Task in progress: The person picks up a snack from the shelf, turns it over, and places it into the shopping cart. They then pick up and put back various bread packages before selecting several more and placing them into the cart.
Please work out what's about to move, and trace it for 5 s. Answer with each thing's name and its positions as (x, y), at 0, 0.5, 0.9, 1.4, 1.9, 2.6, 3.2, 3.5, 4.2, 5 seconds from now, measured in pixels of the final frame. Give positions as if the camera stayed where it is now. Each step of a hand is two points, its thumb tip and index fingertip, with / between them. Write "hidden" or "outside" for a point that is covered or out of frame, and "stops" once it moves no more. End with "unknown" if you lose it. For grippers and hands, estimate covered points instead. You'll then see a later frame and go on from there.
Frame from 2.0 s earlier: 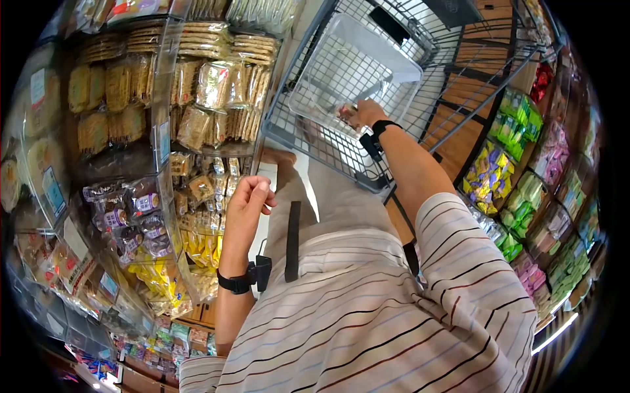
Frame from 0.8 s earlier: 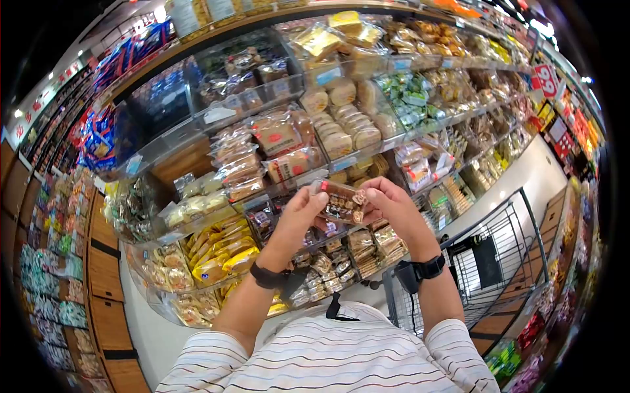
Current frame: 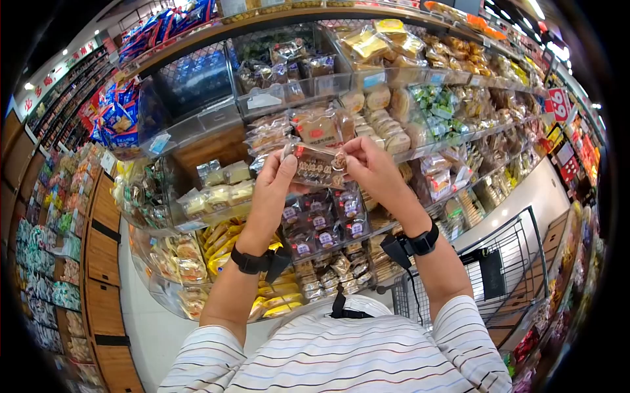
brown snack cake in clear wrapper: (318, 166) (324, 144) (334, 129) (344, 96) (326, 34) (301, 46) (314, 24) (318, 25) (321, 26) (289, 40)
brown snack cake in clear wrapper: (288, 49) (288, 49) (288, 49) (288, 49) (288, 49) (288, 49) (288, 49) (290, 48) (277, 40) hidden
left hand: (290, 156)/(301, 153) (291, 137)/(305, 137) (306, 123)/(318, 122) (316, 84)/(322, 89) (276, 71)/(272, 68) (267, 70)/(261, 70) (270, 46)/(267, 46) (272, 41)/(271, 42) (259, 38)/(259, 37) (258, 39)/(252, 40)
right hand: (347, 157)/(345, 154) (358, 130)/(356, 130) (362, 117)/(360, 120) (375, 88)/(373, 94) (354, 28)/(351, 31) (324, 32)/(323, 34) (339, 24)/(339, 26) (343, 26)/(342, 27) (348, 26)/(345, 27) (313, 30)/(312, 32)

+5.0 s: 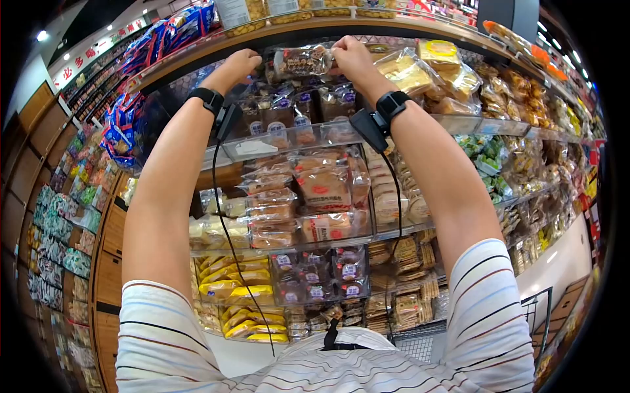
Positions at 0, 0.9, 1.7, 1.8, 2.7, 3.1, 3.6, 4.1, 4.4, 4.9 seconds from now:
brown snack cake in clear wrapper: (301, 62) (283, 76) (280, 91) hidden hidden hidden hidden hidden hidden hidden
left hand: (263, 60)/(259, 58) (265, 78)/(258, 76) (245, 106)/(252, 93) (238, 165)/(247, 145) (326, 336)/(322, 322) (319, 333)/(318, 319) (299, 335)/(301, 324) (262, 271)/(263, 260) (265, 249)/(262, 236) (261, 227)/(257, 209)
right hand: (333, 49)/(332, 51) (306, 66)/(304, 64) (355, 97)/(346, 87) (394, 163)/(385, 148) (351, 330)/(351, 324) (354, 332)/(354, 327) (338, 355)/(340, 350) (335, 353)/(338, 348) (339, 342)/(339, 336) (337, 338)/(338, 334)

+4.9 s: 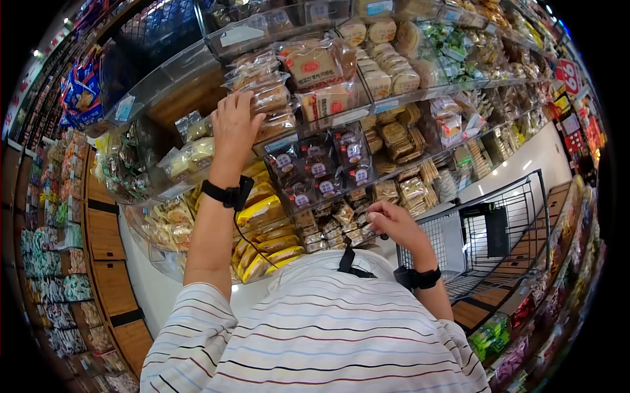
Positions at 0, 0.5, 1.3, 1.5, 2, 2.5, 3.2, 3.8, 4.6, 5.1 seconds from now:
toast pack with red label: (268, 102) (267, 104) (254, 92) (246, 108) (318, 160) (324, 161) (322, 161) (322, 162) (340, 163) (341, 163)
left hand: (259, 114)/(252, 94) (253, 103)/(250, 97) (224, 96)/(221, 93) (200, 111)/(205, 108) (280, 150)/(283, 145) (298, 158)/(291, 143) (297, 158)/(293, 145) (296, 158)/(291, 145) (269, 123)/(261, 100) (265, 97)/(254, 56)
right hand: (372, 215)/(370, 214) (367, 219)/(365, 216) (367, 209)/(364, 206) (354, 187)/(351, 179) (333, 166)/(329, 155) (347, 165)/(338, 157) (343, 169)/(337, 157) (341, 173)/(335, 159) (361, 175)/(353, 164) (363, 175)/(357, 166)

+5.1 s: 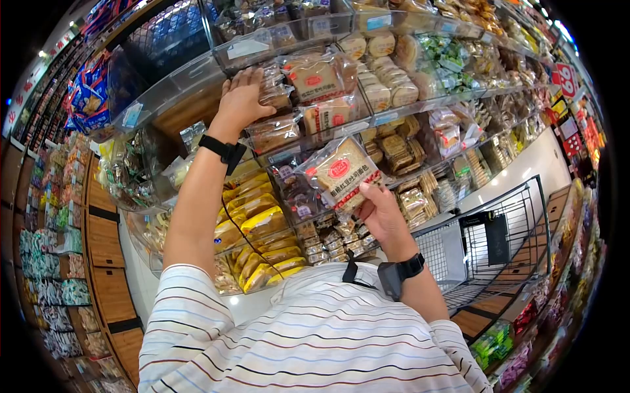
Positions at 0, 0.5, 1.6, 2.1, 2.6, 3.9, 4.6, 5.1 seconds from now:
toast pack with red label: (343, 174) (343, 176) (347, 179) (346, 180) (349, 180) (354, 185) (363, 194) (425, 219)
bunch of toast packs with red labels: (270, 90) (270, 90) (279, 95) (277, 94) (278, 92) (277, 102) (266, 93) (427, 197)
left hand: (269, 109)/(259, 69) (270, 111)/(272, 66) (272, 111)/(280, 68) (270, 107)/(279, 65) (278, 111)/(276, 67) (293, 81)/(282, 78) (249, 57)/(242, 60) (412, 157)/(404, 157)
right hand: (365, 185)/(358, 176) (366, 185)/(358, 177) (369, 189)/(362, 182) (367, 191)/(360, 182) (369, 191)/(363, 183) (375, 195)/(367, 188) (383, 205)/(372, 198) (434, 229)/(431, 226)

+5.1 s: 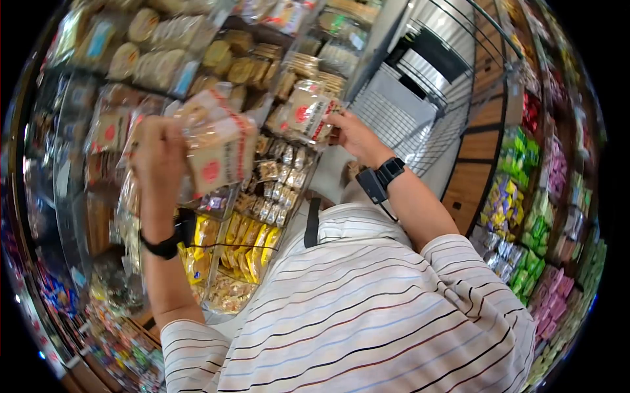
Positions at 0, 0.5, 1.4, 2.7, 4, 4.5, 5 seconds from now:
toast pack with red label: (308, 113) (420, 125) (399, 113) hidden hidden hidden hidden
bunch of toast packs with red labels: (215, 142) (390, 117) (379, 102) stops
pair of toast packs with red labels: hidden hidden hidden (102, 166) (98, 128) (194, 69) (394, 103)
left hand: (174, 124)/(172, 130) (399, 96)/(392, 95) (376, 95)/(371, 88) (95, 150)/(79, 155) (74, 144)/(76, 148) (150, 63)/(150, 70) (385, 82)/(380, 85)
right hand: (325, 115)/(323, 112) (422, 130)/(426, 131) (409, 120)/(405, 119) (281, 98)/(277, 99) (290, 127)/(287, 129) (317, 116)/(312, 120) (408, 123)/(401, 119)

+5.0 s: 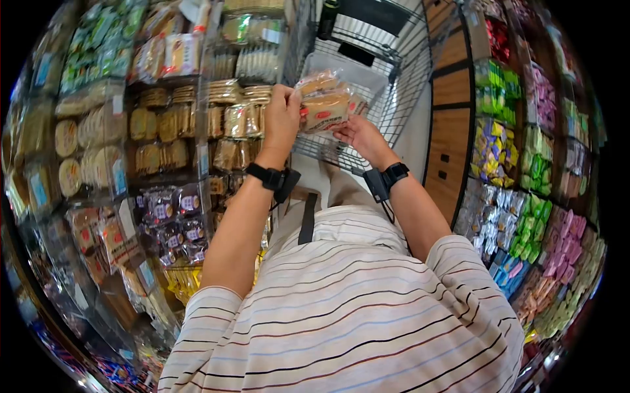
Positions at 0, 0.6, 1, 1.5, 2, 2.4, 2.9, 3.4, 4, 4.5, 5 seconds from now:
pair of toast packs with red labels: (325, 102) (351, 101) (344, 102) stops
toast pack with red label: (128, 275) (128, 275) (128, 275) (128, 275) (128, 275) (126, 278) (105, 312) (173, 224) (309, 98) (312, 104) (288, 125)
toast pack with red label: (115, 239) (115, 239) (115, 239) (115, 239) (115, 239) (116, 247) (76, 262) (247, 108) (369, 111) (378, 88) (347, 80)
left hand: (299, 93)/(295, 97) (334, 99)/(333, 101) (252, 125)/(248, 119) (128, 282)/(108, 287) (130, 283)/(110, 279) (134, 281)/(116, 272) (105, 315)/(90, 308) (166, 219)/(162, 200) (311, 99)/(287, 90) (312, 109)/(294, 104) (239, 148)/(227, 143)
right hand: (349, 118)/(340, 115) (374, 110)/(371, 108) (340, 121)/(334, 124) (243, 164)/(242, 163) (113, 260)/(97, 256) (113, 242)/(103, 250) (77, 261)/(65, 259) (246, 112)/(258, 98) (374, 111)/(382, 112) (378, 92)/(388, 89) (348, 80)/(352, 76)

